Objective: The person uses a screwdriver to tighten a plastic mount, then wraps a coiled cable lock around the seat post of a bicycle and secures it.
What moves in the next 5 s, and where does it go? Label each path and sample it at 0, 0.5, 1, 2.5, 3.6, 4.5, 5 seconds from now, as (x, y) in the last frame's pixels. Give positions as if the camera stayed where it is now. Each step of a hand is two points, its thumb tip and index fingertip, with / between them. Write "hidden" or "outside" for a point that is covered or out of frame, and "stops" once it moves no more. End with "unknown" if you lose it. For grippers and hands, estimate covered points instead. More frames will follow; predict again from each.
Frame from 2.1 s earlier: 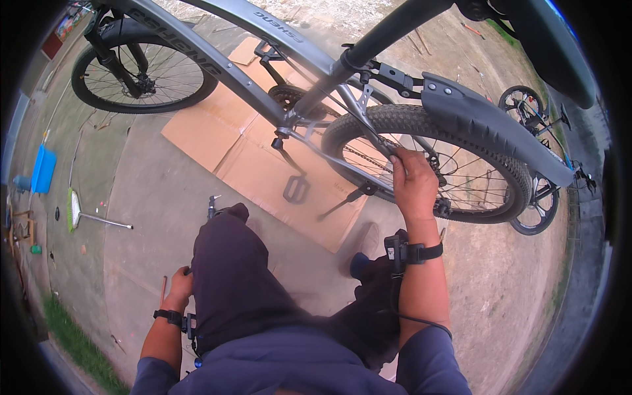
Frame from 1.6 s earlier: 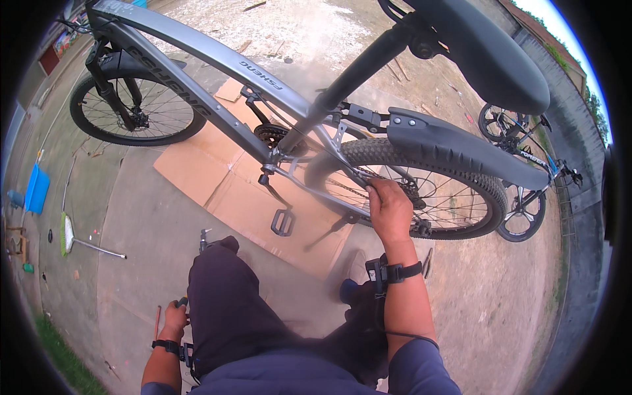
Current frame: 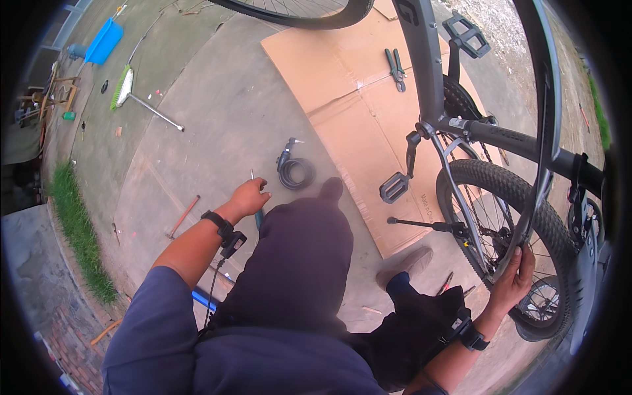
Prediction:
black coiled cable lock: (294, 170) (299, 164) (302, 159) outside (393, 386) (397, 378) (412, 377)
left hand: (269, 195)/(262, 184) (285, 174)/(269, 162) (294, 170)/(291, 171) outside/(416, 358) (291, 392)/(323, 330) (101, 163)/(148, 156) (106, 160)/(155, 151)
right hand: (519, 251)/(524, 243) (522, 271)/(530, 265) (525, 274)/(531, 269) outside/(435, 368) (489, 383)/(494, 363) (517, 391)/(524, 379) (513, 390)/(526, 378)

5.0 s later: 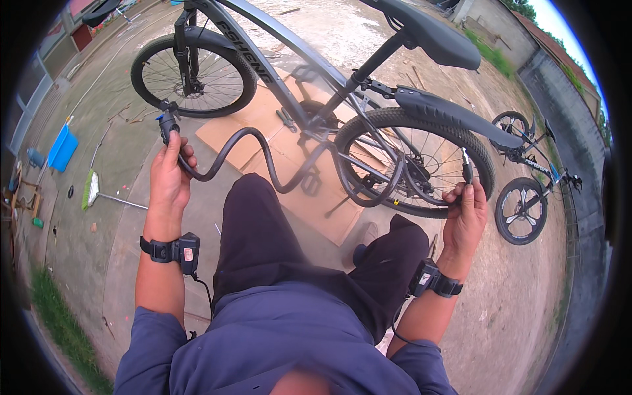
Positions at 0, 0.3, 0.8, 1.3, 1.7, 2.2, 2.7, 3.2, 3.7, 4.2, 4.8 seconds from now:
black coiled cable lock: (314, 166) (313, 165) (310, 167) (311, 181) (315, 199) (312, 206) (320, 211) (325, 223) (325, 227) (317, 219) (319, 222)
left hand: (173, 132)/(186, 139) (173, 133)/(185, 141) (185, 135)/(196, 144) (236, 154)/(240, 162) (281, 184)/(280, 185) (297, 193)/(294, 194) (317, 211)/(307, 201) (319, 229)/(314, 190) (317, 238)/(317, 207) (310, 222)/(306, 204) (310, 224)/(311, 206)
right hand: (470, 188)/(468, 175) (464, 186)/(462, 172) (451, 183)/(447, 171) (405, 180)/(402, 168) (357, 193)/(357, 174) (320, 220)/(327, 188) (329, 217)/(332, 189) (342, 222)/(338, 193) (335, 223)/(331, 196) (331, 215)/(334, 198) (331, 216)/(334, 203)

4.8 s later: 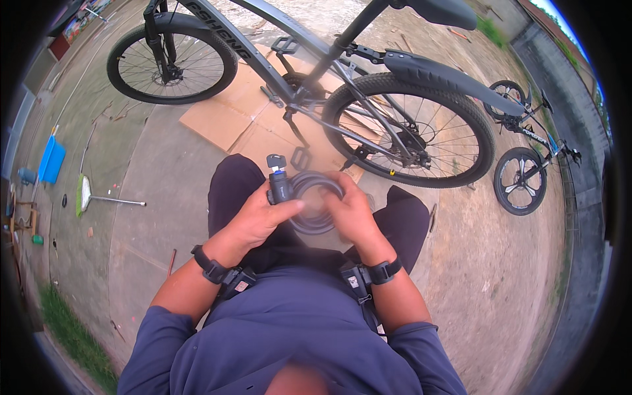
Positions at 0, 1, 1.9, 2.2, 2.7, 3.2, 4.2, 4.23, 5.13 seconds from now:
black coiled cable lock: (310, 200) (309, 200) (308, 199) (309, 200) (321, 152) (339, 121) (322, 79) (319, 76) (313, 74)
left hand: (300, 203)/(299, 184) (302, 198)/(300, 183) (302, 194)/(298, 185) (302, 195)/(298, 184) (308, 154)/(305, 128) (317, 131)/(317, 112) (293, 69)/(290, 58) (288, 66)/(286, 55) (275, 67)/(275, 64)
right hand: (323, 193)/(325, 178) (323, 190)/(322, 179) (323, 189)/(321, 177) (323, 189)/(321, 177) (345, 148)/(342, 129) (378, 115)/(370, 111) (399, 74)/(394, 76) (399, 74)/(395, 74) (397, 70)/(391, 64)

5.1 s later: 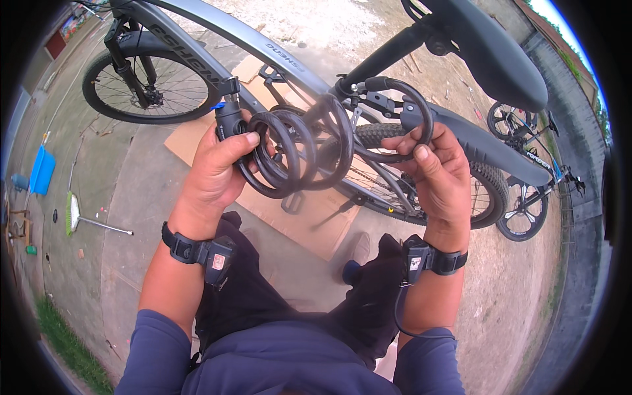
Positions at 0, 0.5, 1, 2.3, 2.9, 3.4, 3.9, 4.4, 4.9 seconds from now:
black coiled cable lock: (304, 148) (326, 130) (338, 143) (328, 126) (353, 136) (356, 135) (366, 137) (371, 134) (373, 132)
left hand: (252, 134)/(253, 123) (279, 122)/(283, 119) (299, 120)/(294, 108) (277, 103)/(274, 89) (307, 122)/(304, 108) (309, 122)/(310, 112) (330, 120)/(329, 111) (338, 121)/(336, 111) (340, 119)/(342, 108)
right hand: (421, 148)/(413, 133) (442, 134)/(443, 117) (428, 155)/(428, 140) (447, 141)/(441, 127) (448, 66)/(432, 58) (445, 53)/(433, 43) (448, 56)/(435, 43) (455, 50)/(449, 45) (457, 43)/(454, 49)

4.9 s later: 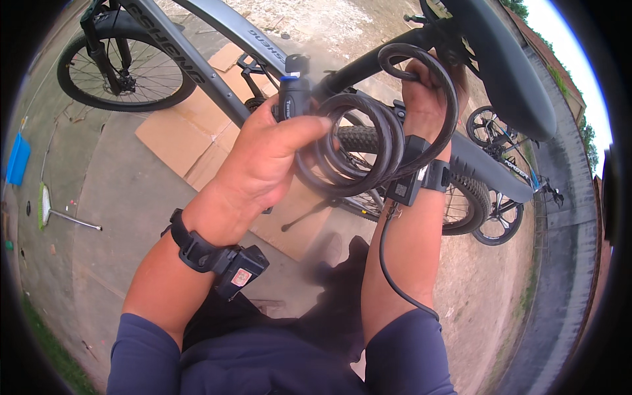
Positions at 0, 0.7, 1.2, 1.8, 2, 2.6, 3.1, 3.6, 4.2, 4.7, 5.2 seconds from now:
black coiled cable lock: (359, 138) (363, 171) (365, 162) (358, 162) (359, 161) (356, 155) (375, 128) (384, 99) (398, 101) (420, 102) (435, 102)
left hand: (325, 122)/(328, 109) (329, 151)/(322, 131) (337, 145)/(329, 130) (326, 145)/(318, 128) (327, 144)/(319, 127) (321, 136)/(313, 122) (339, 117)/(329, 103) (358, 99)/(343, 81) (378, 122)/(365, 100) (384, 165)/(403, 115) (367, 118)/(384, 79)
right hand: (459, 51)/(455, 58) (450, 44)/(451, 47) (442, 30)/(421, 15) (448, 32)/(427, 20) (441, 27)/(419, 17) (447, 28)/(425, 16) (425, 62)/(425, 46) (422, 55)/(407, 44) (461, 84)/(425, 64) (435, 131)/(430, 101) (425, 100)/(436, 81)

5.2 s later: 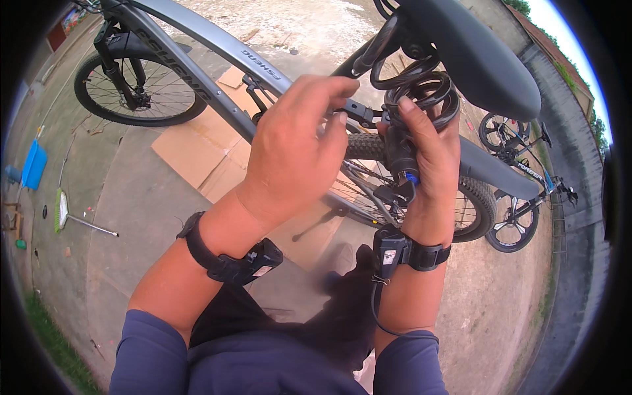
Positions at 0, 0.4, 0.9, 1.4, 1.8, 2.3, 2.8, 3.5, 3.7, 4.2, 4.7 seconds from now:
black coiled cable lock: (417, 101) (419, 90) (413, 87) (414, 86) (410, 87) (414, 81) (413, 79) (408, 74) (411, 77) stops
left hand: (345, 121)/(356, 83) (383, 67)/(373, 44) (356, 56)/(352, 41) (363, 34)/(358, 48) (367, 26)/(365, 16) (367, 28)/(368, 12) (379, 16)/(382, 7) (379, 21)/(384, 4) (382, 22)/(386, 5) (375, 30)/(382, 10) (383, 18)/(384, 17)
right hand: (403, 99)/(418, 80) (412, 92)/(416, 75) (423, 96)/(426, 65) (388, 91)/(431, 69) (435, 82)/(411, 77) (392, 85)/(416, 60) (439, 76)/(417, 68) (439, 70)/(413, 55) (444, 80)/(418, 64) (406, 89)/(422, 59) (420, 79)/(413, 63)

